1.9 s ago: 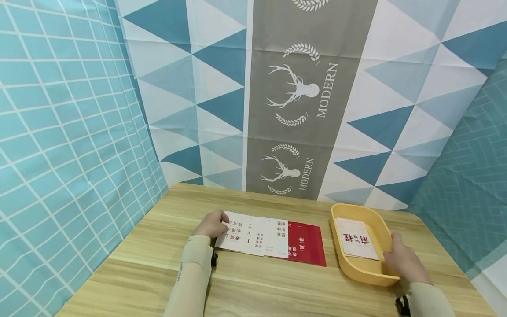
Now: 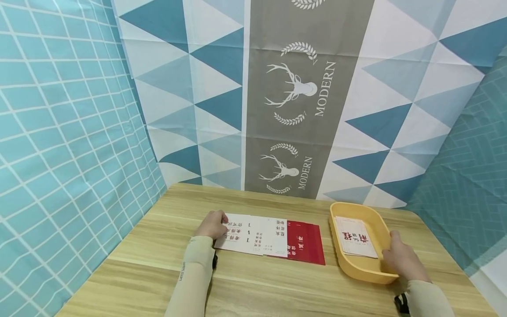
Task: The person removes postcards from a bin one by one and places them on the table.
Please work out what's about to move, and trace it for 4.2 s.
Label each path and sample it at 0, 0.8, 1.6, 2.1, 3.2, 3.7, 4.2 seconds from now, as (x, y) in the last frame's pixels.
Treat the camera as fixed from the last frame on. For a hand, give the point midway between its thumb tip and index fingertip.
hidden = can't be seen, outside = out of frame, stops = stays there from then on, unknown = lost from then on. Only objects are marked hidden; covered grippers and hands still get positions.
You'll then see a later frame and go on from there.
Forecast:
left hand: (220, 228) (221, 228) (255, 222) (365, 276) (368, 261) (361, 265) (364, 257)

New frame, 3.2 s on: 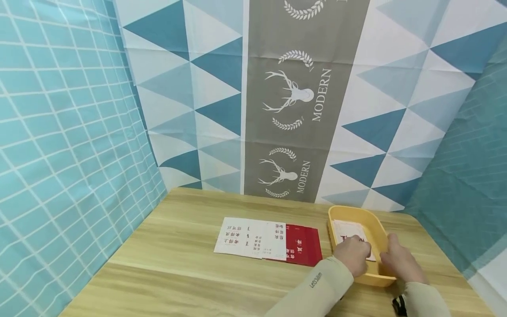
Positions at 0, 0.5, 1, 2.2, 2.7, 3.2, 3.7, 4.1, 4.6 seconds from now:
white postcard with large bold red characters: (351, 235) (354, 236) (353, 236) (371, 232) (308, 216) (249, 216) (221, 227) (223, 231) (223, 233)
left hand: (366, 264) (359, 268) (362, 260) (355, 240) (297, 221) (236, 210) (206, 223) (209, 229) (208, 233)

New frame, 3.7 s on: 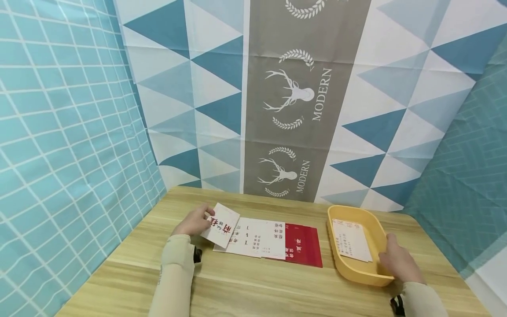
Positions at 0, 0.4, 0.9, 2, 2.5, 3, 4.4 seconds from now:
left hand: (205, 222) (208, 227) (207, 232) stops

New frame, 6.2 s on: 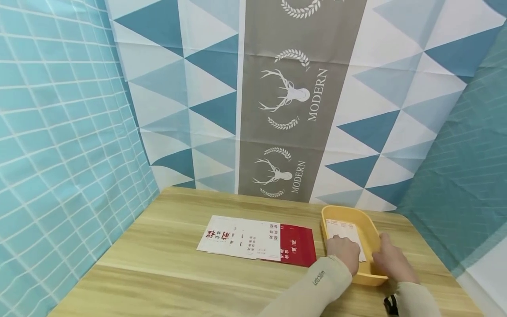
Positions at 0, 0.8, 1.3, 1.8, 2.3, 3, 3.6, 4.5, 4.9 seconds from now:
white postcard with small red text and stamp marks: (345, 233) (345, 235) (347, 233) (349, 227) (367, 230) (262, 215) (205, 214) (210, 231) (210, 230)
left hand: (352, 261) (350, 263) (355, 250) (352, 246) (349, 240) (248, 217) (193, 217) (196, 231) (193, 232)

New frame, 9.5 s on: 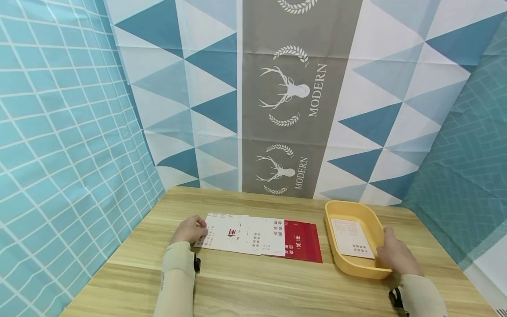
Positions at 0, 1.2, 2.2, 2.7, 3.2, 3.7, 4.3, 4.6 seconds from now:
white postcard with red text at one end: (352, 239) (352, 239) (352, 239) (355, 233) (355, 231) (355, 233) (355, 229) (364, 236)
left hand: (199, 231) (372, 260) (359, 260) (359, 259) (360, 258) (359, 261) (366, 251) (358, 238)

